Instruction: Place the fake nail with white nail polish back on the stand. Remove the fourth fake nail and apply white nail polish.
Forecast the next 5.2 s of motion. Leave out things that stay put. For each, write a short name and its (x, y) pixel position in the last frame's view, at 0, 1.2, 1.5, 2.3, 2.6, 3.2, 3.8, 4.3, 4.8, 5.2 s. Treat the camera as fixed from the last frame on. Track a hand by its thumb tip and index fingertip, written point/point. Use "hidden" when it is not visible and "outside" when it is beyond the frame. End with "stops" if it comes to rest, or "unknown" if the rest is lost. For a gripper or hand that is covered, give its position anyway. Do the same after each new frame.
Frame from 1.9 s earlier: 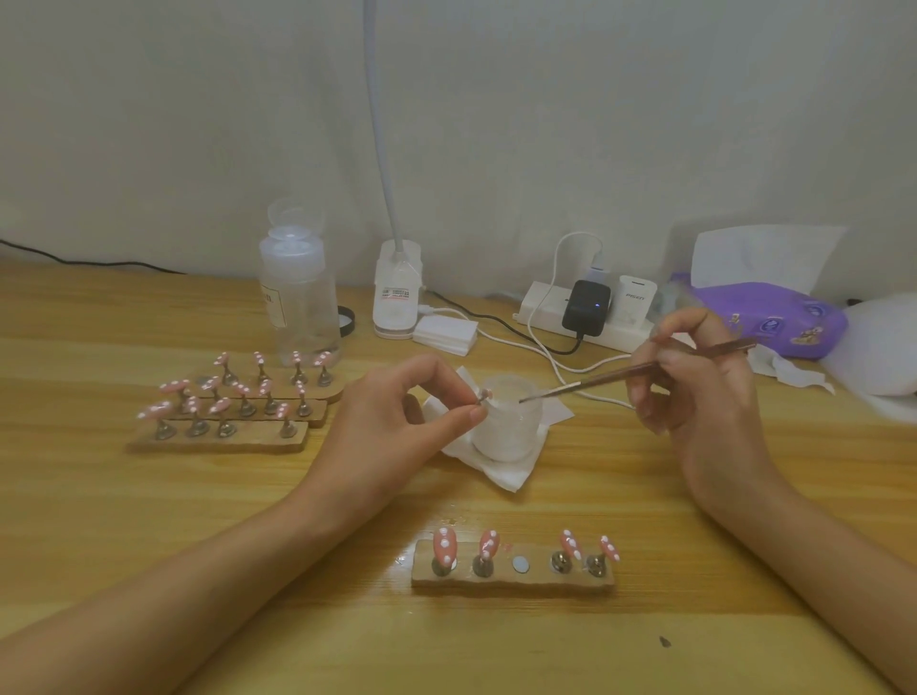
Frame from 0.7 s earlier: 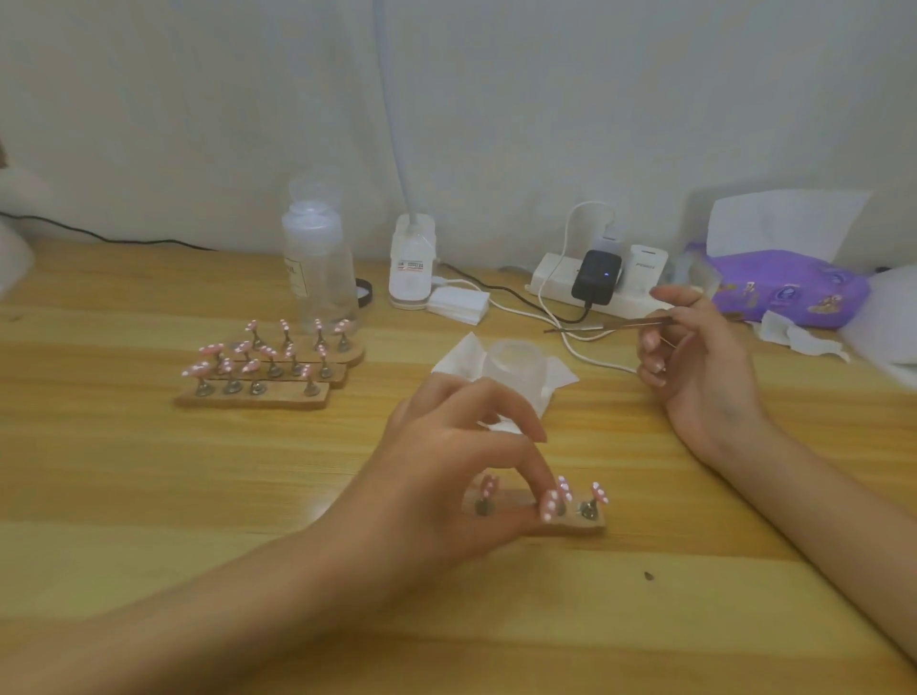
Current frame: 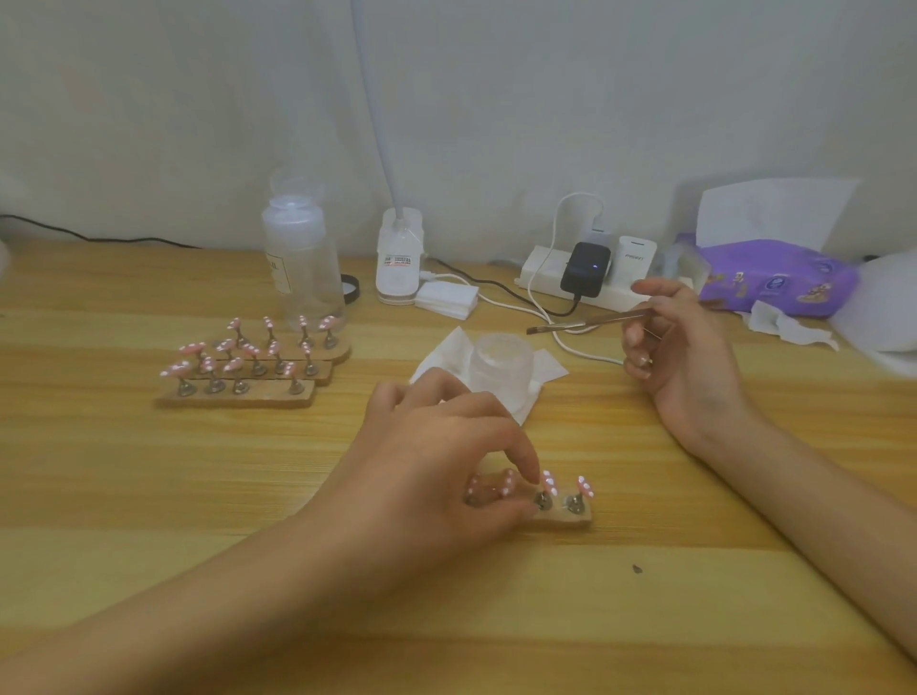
brown nail art brush: (619, 317) (572, 298) (561, 309) (595, 324) (578, 320) stops
pink dotted fake nail on metal holder: (547, 489) (492, 263) (465, 324) (473, 349) stops
left hand: (548, 507)/(540, 477) (493, 285)/(487, 280) (465, 330)/(461, 326) (468, 355)/(470, 352) (466, 356)/(470, 349) (466, 356)/(466, 353) stops
right hand: (643, 301)/(637, 286) (577, 260)/(587, 285) (554, 277)/(568, 304) (625, 293)/(618, 314) (614, 286)/(609, 311) stops

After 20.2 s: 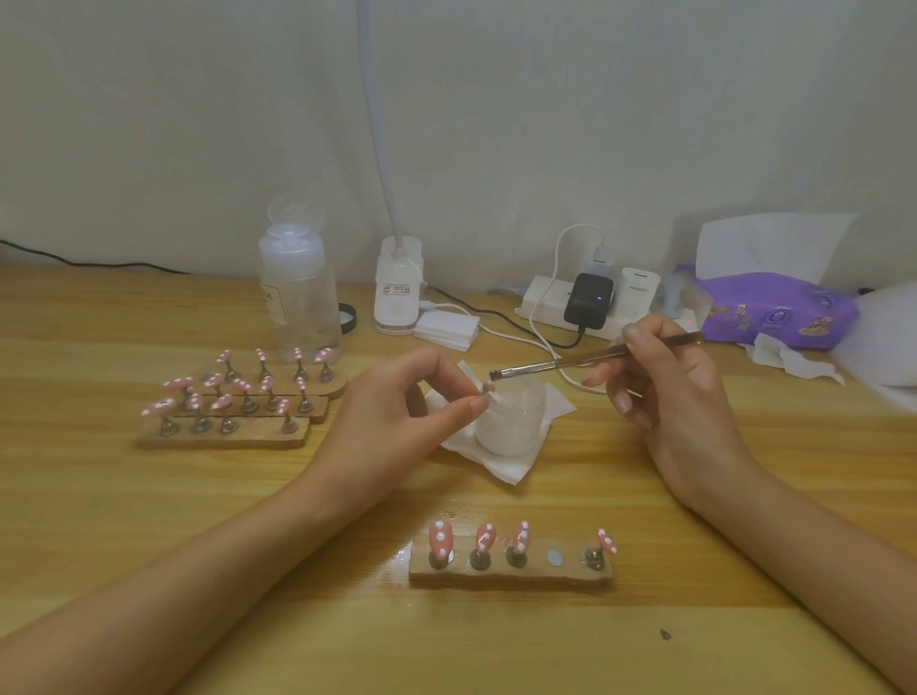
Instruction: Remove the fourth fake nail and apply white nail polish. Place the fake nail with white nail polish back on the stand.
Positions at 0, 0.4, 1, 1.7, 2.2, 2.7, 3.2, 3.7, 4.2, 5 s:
pink dotted fake nail on metal holder: (487, 388) (486, 389) (485, 392) (489, 392) (487, 391) (489, 393) (534, 380) (594, 568) (557, 547) (557, 548)
pink dotted fake nail on metal holder: (602, 546) (602, 546) (602, 546) (602, 546) (602, 546) (602, 546) (602, 546) (602, 546) (602, 546) (506, 426)
left hand: (485, 400)/(476, 399) (487, 400)/(476, 403) (481, 403)/(474, 407) (481, 399)/(471, 405) (480, 400)/(469, 405) (479, 401)/(469, 408) (557, 390)/(555, 387) (617, 588)/(600, 570) (596, 550)/(583, 523) (604, 507)/(637, 519)

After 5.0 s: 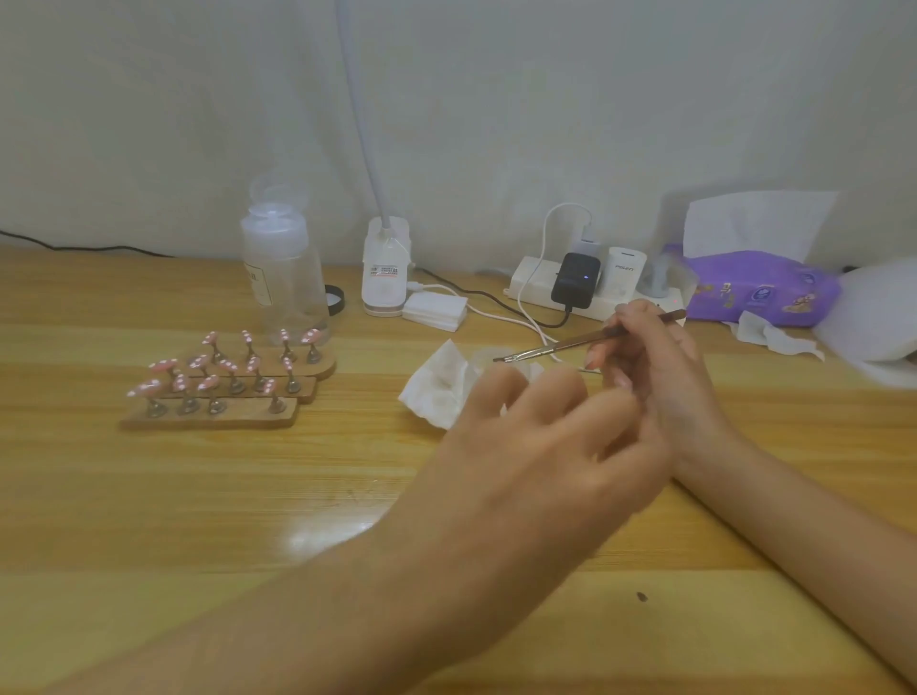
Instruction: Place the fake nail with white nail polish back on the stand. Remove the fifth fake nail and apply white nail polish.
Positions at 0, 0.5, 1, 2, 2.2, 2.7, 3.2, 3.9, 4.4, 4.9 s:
brown nail art brush: (590, 337) (605, 339) (576, 336) (589, 338) (587, 333) (581, 334) (577, 337) (572, 337) (578, 333) (581, 334)
pink dotted fake nail on metal holder: (490, 402) (439, 340) (459, 347) (466, 363) (471, 365) stops
left hand: (584, 477)/(614, 487) (458, 344)/(446, 342) (462, 361)/(466, 345) (467, 370)/(464, 356) (466, 369)/(463, 367) (465, 370)/(460, 371) (464, 371)/(456, 372) (464, 372)/(460, 374) stops
right hand: (618, 301)/(616, 328) (630, 295)/(628, 329) (569, 302)/(569, 336) (613, 312)/(618, 331) (613, 302)/(615, 325) (604, 302)/(605, 327) (601, 303)/(602, 328) (602, 301)/(601, 328) (604, 298)/(608, 326) (605, 303)/(608, 327)

